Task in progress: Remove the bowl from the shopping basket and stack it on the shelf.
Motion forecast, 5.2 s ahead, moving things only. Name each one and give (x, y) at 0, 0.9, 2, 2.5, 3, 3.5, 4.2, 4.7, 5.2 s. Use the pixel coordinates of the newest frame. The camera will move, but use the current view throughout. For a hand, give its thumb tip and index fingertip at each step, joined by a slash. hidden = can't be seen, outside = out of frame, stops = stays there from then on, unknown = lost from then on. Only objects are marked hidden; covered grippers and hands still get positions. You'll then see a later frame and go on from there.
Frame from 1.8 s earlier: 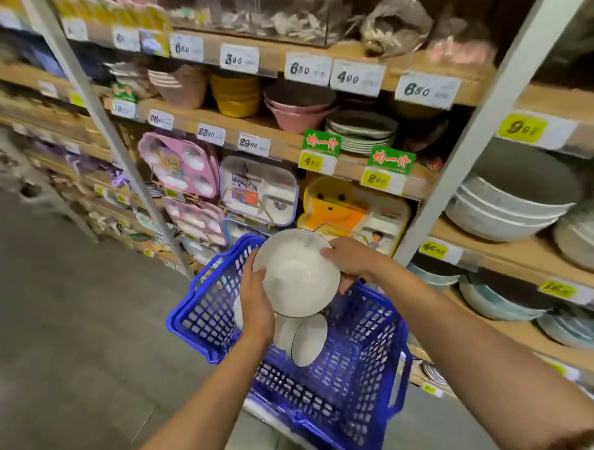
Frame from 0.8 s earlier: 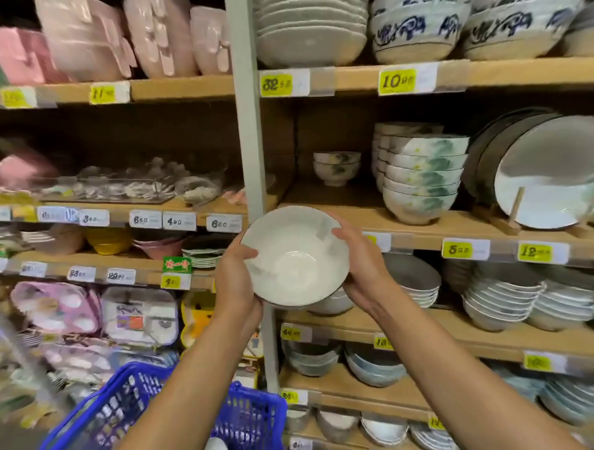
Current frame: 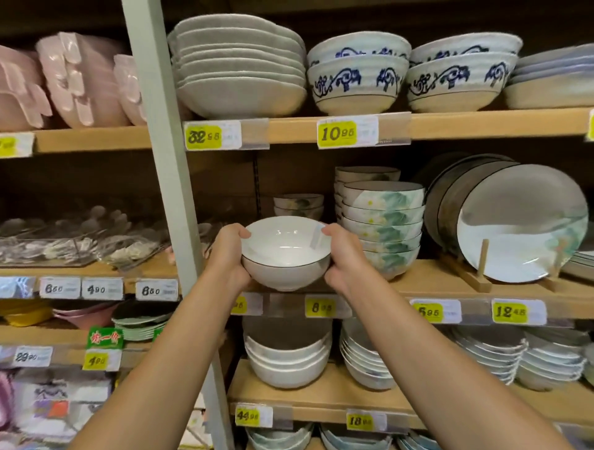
white floral ceramic bowl: (286, 252) (282, 250) (284, 249) (282, 250) (281, 249) (283, 187) (295, 185) (299, 194) (298, 195)
left hand: (252, 240)/(253, 230) (252, 241)/(256, 233) (248, 231)/(256, 226) (251, 237)/(261, 233) (251, 238)/(252, 237) (256, 172)/(263, 174) (271, 176)/(278, 176) (276, 184)/(283, 186) (278, 182)/(278, 186)
right hand: (322, 233)/(315, 229) (307, 231)/(301, 228) (301, 237)/(318, 237) (300, 239)/(313, 237) (310, 235)/(318, 236) (303, 170)/(303, 176) (319, 170)/(321, 172) (320, 182)/(323, 186) (319, 179)/(330, 186)

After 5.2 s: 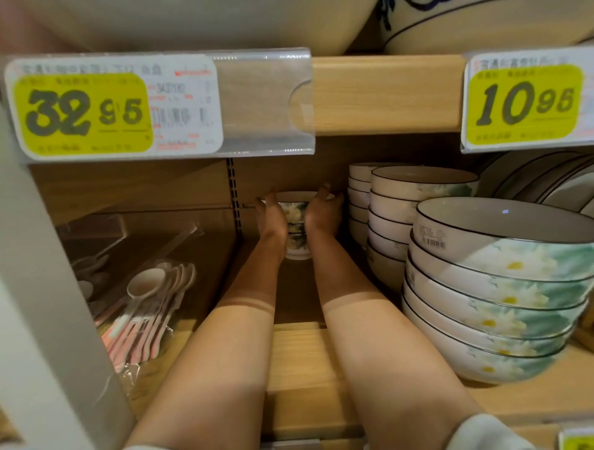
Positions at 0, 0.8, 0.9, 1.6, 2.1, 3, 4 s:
left hand: (268, 190)/(266, 193) (238, 256)/(254, 249) (236, 272)/(253, 261) unknown
right hand: (329, 183)/(341, 192) (324, 221)/(319, 220) (330, 237)/(321, 235) outside outside outside outside

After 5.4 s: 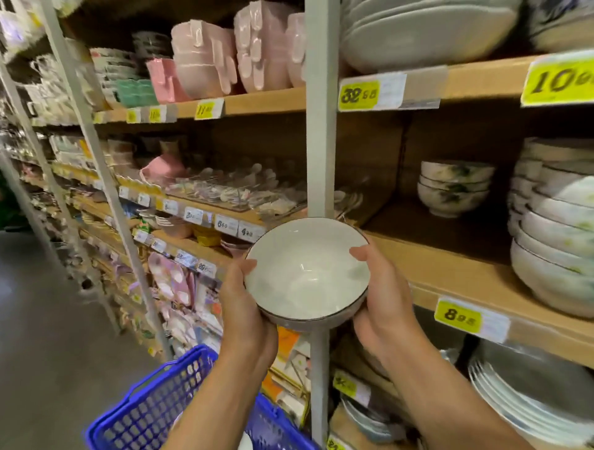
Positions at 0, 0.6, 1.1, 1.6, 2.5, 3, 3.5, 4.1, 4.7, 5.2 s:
white floral ceramic bowl: (307, 273) (429, 253) (416, 237) (417, 235) (414, 234) (415, 232) (412, 233) (424, 224) (431, 215) (431, 214)
left hand: (254, 262)/(274, 252) (392, 233)/(403, 224) (392, 223)/(403, 215) (394, 233)/(402, 219) (409, 226)/(374, 208) (399, 228)/(372, 211) (410, 229)/(388, 211) (400, 208)/(404, 207) (407, 192)/(398, 198) (397, 191)/(386, 196)
right hand: (346, 250)/(337, 231) (472, 241)/(465, 233) (458, 227)/(449, 224) (461, 226)/(458, 222) (457, 225)/(452, 219) (458, 224)/(451, 211) (453, 225)/(449, 222) (459, 218)/(456, 219) (456, 200)/(481, 209) (467, 202)/(490, 210)

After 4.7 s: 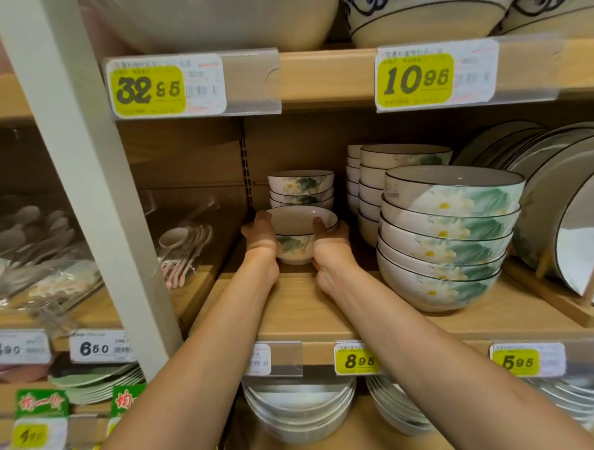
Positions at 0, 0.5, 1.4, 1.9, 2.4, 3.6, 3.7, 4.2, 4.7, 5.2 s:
left hand: (266, 215)/(258, 222) (254, 217)/(243, 223) outside outside outside outside outside outside outside (252, 431)/(287, 369)
right hand: (316, 215)/(337, 218) (330, 219)/(348, 220) outside outside outside outside outside outside outside (489, 407)/(428, 350)

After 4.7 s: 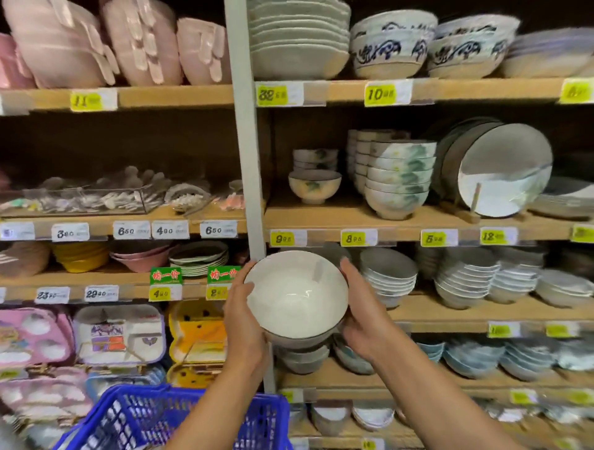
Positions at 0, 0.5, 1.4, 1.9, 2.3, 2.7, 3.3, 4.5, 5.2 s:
white floral ceramic bowl: (297, 298) (350, 236) (316, 207) (314, 208) (312, 209) (311, 209) (313, 176) (311, 177) (317, 172)
left hand: (249, 282)/(257, 261) (318, 213)/(328, 202) (290, 187)/(294, 179) (289, 187)/(293, 184) (286, 191)/(296, 187) (290, 193)/(283, 182) (290, 159)/(297, 157) (287, 160)/(283, 165) (296, 157)/(310, 162)
right hand: (340, 261)/(320, 265) (397, 205)/(381, 203) (343, 191)/(340, 180) (349, 181)/(346, 178) (344, 188)/(345, 178) (344, 184)/(347, 179) (338, 155)/(340, 155) (339, 158)/(334, 162) (347, 164)/(350, 166)

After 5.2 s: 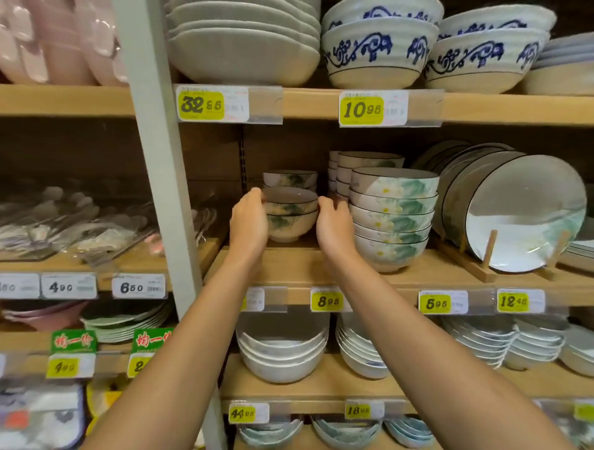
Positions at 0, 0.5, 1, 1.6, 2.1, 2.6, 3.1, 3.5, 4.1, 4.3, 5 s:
white floral ceramic bowl: hidden outside outside outside outside outside outside outside outside (223, 395) (292, 255)
left hand: (252, 188)/(273, 194) (158, 327)/(215, 328) outside outside outside outside outside outside outside/(70, 396) (150, 385)/(176, 329) (248, 239)/(254, 214)
right hand: (323, 197)/(329, 198) (339, 305)/(319, 307) outside outside outside outside outside outside (215, 392)/(194, 388) (305, 328)/(268, 333) (331, 227)/(314, 227)

